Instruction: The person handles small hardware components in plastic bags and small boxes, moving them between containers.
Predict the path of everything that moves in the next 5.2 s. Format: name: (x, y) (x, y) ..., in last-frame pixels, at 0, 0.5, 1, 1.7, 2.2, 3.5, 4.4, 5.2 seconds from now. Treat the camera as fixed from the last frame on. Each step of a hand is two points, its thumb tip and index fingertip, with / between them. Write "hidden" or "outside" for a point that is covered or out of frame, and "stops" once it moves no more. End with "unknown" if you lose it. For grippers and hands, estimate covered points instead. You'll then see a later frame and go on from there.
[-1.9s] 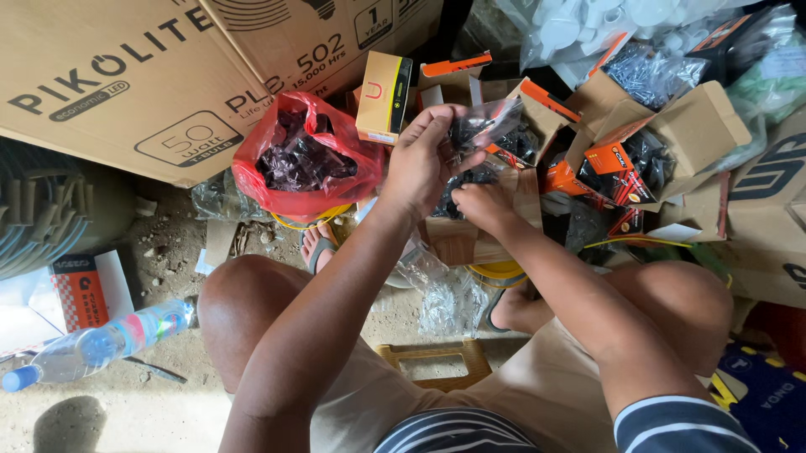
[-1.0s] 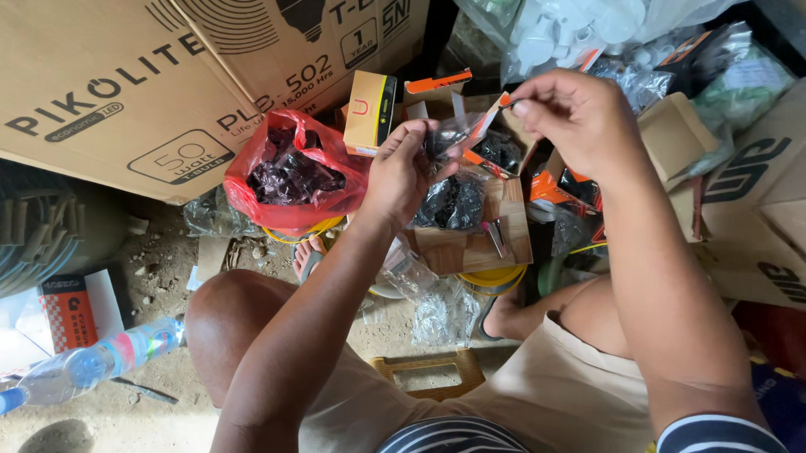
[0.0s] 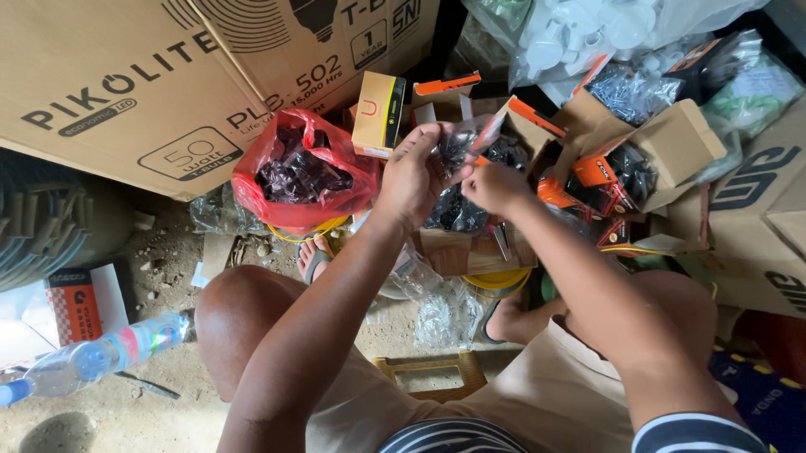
right hand: (462, 177)/(473, 193) (453, 207)/(457, 209) (456, 197)/(462, 196) (450, 211)/(458, 211) (449, 209)/(455, 213) (494, 127)/(487, 117) (448, 216)/(459, 210) (447, 219)/(454, 214)

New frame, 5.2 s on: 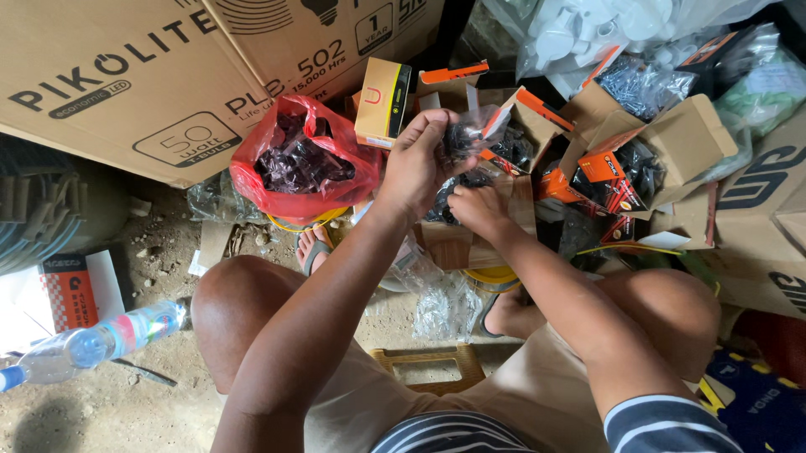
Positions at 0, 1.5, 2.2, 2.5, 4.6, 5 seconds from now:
small clear plastic bag of black screws: (467, 135) (468, 144) (474, 148) (453, 124) (461, 129) (476, 128)
left hand: (439, 119)/(454, 118) (444, 123)/(459, 126) (449, 132)/(461, 134) (425, 117)/(440, 117) (442, 104)/(451, 107) (452, 111)/(457, 116)
right hand: (449, 212)/(456, 207) (515, 139)/(518, 131) (514, 123)/(508, 124) (485, 155)/(487, 160) (467, 175)/(465, 183) (557, 96)/(563, 104)

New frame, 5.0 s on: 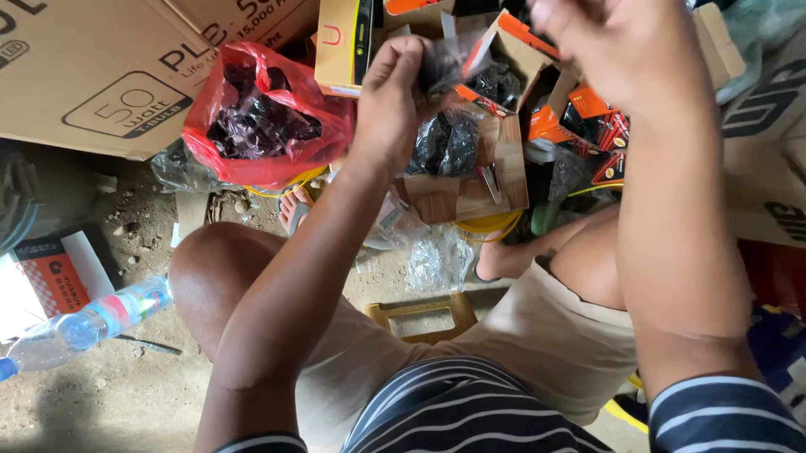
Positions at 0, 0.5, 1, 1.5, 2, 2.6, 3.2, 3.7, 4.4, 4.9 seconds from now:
small clear plastic bag of black screws: (446, 63) (458, 75) (440, 76) (431, 69) (432, 69) (433, 72) (434, 71) (430, 68) (432, 68) (444, 79)
left hand: (416, 43)/(423, 49) (431, 54)/(443, 62) (425, 49)/(438, 51) (410, 48)/(422, 51) (410, 47)/(421, 52) (411, 46)/(423, 52) (412, 46)/(422, 51) (407, 43)/(418, 47) (406, 40)/(416, 47) (420, 55)/(434, 63)
right hand: (540, 13)/(547, 22) (493, 58)/(480, 47) (481, 57)/(479, 64) (446, 123)/(451, 123) (425, 126)/(421, 117) (416, 139)/(417, 120) (413, 123)/(411, 111) (446, 121)/(454, 121) (477, 14)/(474, 4) (474, 58)/(471, 51)

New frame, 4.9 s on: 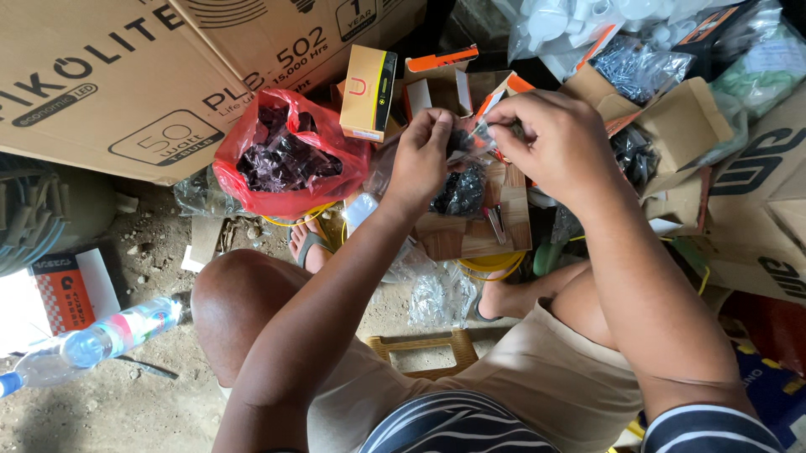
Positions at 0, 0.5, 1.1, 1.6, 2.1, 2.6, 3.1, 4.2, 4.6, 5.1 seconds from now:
small clear plastic bag of black screws: (466, 140) (460, 143) (470, 133) (442, 109) (443, 116) (446, 117) (446, 119) (458, 123) (462, 135) (456, 126)
left hand: (444, 116)/(456, 124) (442, 117)/(455, 119) (447, 118)/(458, 117) (409, 99)/(427, 98) (411, 93)/(428, 103) (414, 98)/(431, 103) (418, 104)/(431, 102) (439, 106)/(443, 114) (445, 112)/(453, 121) (433, 107)/(448, 113)
right hand: (495, 127)/(493, 121) (484, 133)/(487, 118) (483, 138)/(475, 117) (501, 104)/(494, 102) (445, 193)/(446, 180) (450, 184)/(450, 185) (440, 193)/(445, 193) (488, 112)/(489, 104) (485, 109)/(486, 103) (494, 104)/(516, 74)

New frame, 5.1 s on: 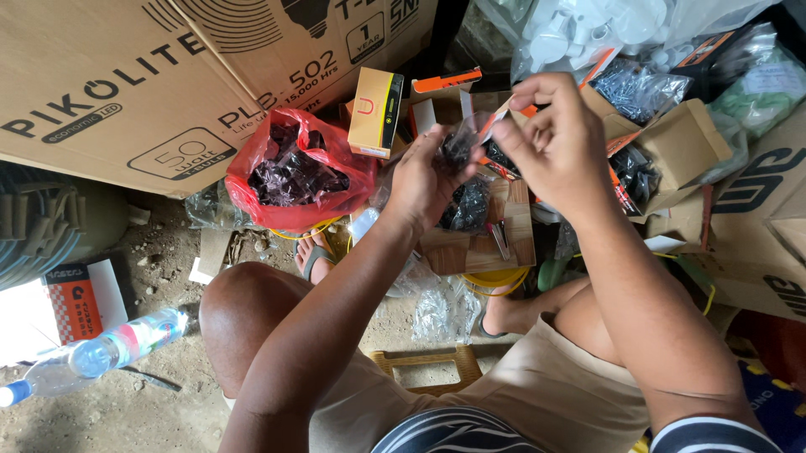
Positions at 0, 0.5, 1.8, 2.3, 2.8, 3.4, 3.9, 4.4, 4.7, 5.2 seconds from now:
small clear plastic bag of black screws: (460, 145) (474, 157) (451, 144) (449, 141) (447, 138) (456, 141) (466, 156) (467, 156) (454, 145) (455, 142)
left hand: (437, 126)/(452, 132) (479, 164)/(487, 139) (468, 168)/(457, 140) (465, 164)/(456, 137) (464, 164)/(455, 137) (469, 170)/(460, 145) (481, 180)/(476, 154) (481, 180)/(476, 157) (472, 171)/(463, 146) (468, 165)/(460, 137)
right hand: (495, 125)/(515, 97) (492, 137)/(484, 140) (446, 220)/(454, 211) (448, 208)/(451, 208) (459, 193)/(461, 195) (507, 108)/(501, 105) (495, 137)/(500, 129) (497, 136)/(496, 131) (517, 114)/(514, 117) (452, 207)/(452, 213)

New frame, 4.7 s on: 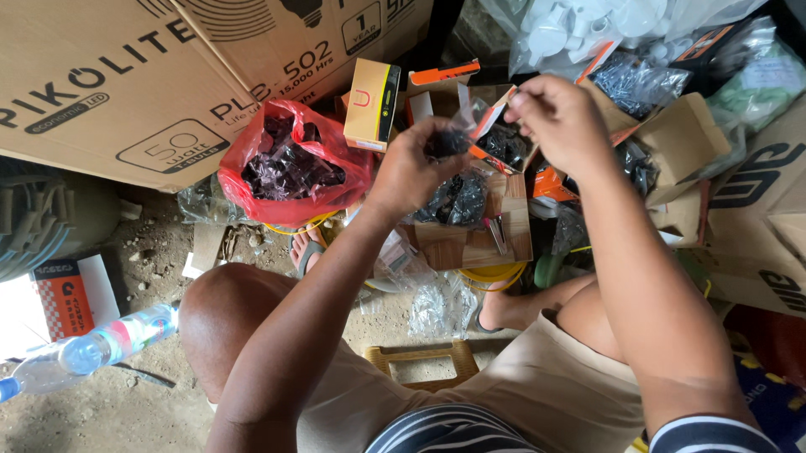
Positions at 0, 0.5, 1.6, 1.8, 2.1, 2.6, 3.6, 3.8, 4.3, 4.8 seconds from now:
small clear plastic bag of black screws: (452, 136) (452, 133) (448, 134) (456, 141) (462, 139) (460, 147) (421, 104) (414, 99) (413, 93) (401, 85)
open orange cardboard screw box: (438, 101) (438, 101) (438, 101) (438, 101) (438, 101) (438, 101) (438, 101) (444, 93) (472, 97) (479, 100)
left hand: (470, 163)/(461, 138) (466, 157)/(457, 129) (467, 160)/(456, 135) (471, 164)/(461, 141) (474, 166)/(465, 142) (471, 168)/(466, 140) (439, 127)/(423, 97) (429, 121)/(414, 98) (428, 117)/(418, 94) (421, 108)/(408, 91)
right hand: (516, 105)/(512, 108) (449, 200)/(449, 206) (499, 102)/(503, 99) (521, 102)/(526, 99) (506, 119)/(507, 110) (487, 129)/(486, 120) (428, 94)/(434, 94) (460, 83)/(487, 72) (480, 88)/(489, 78) (503, 156)/(505, 150)

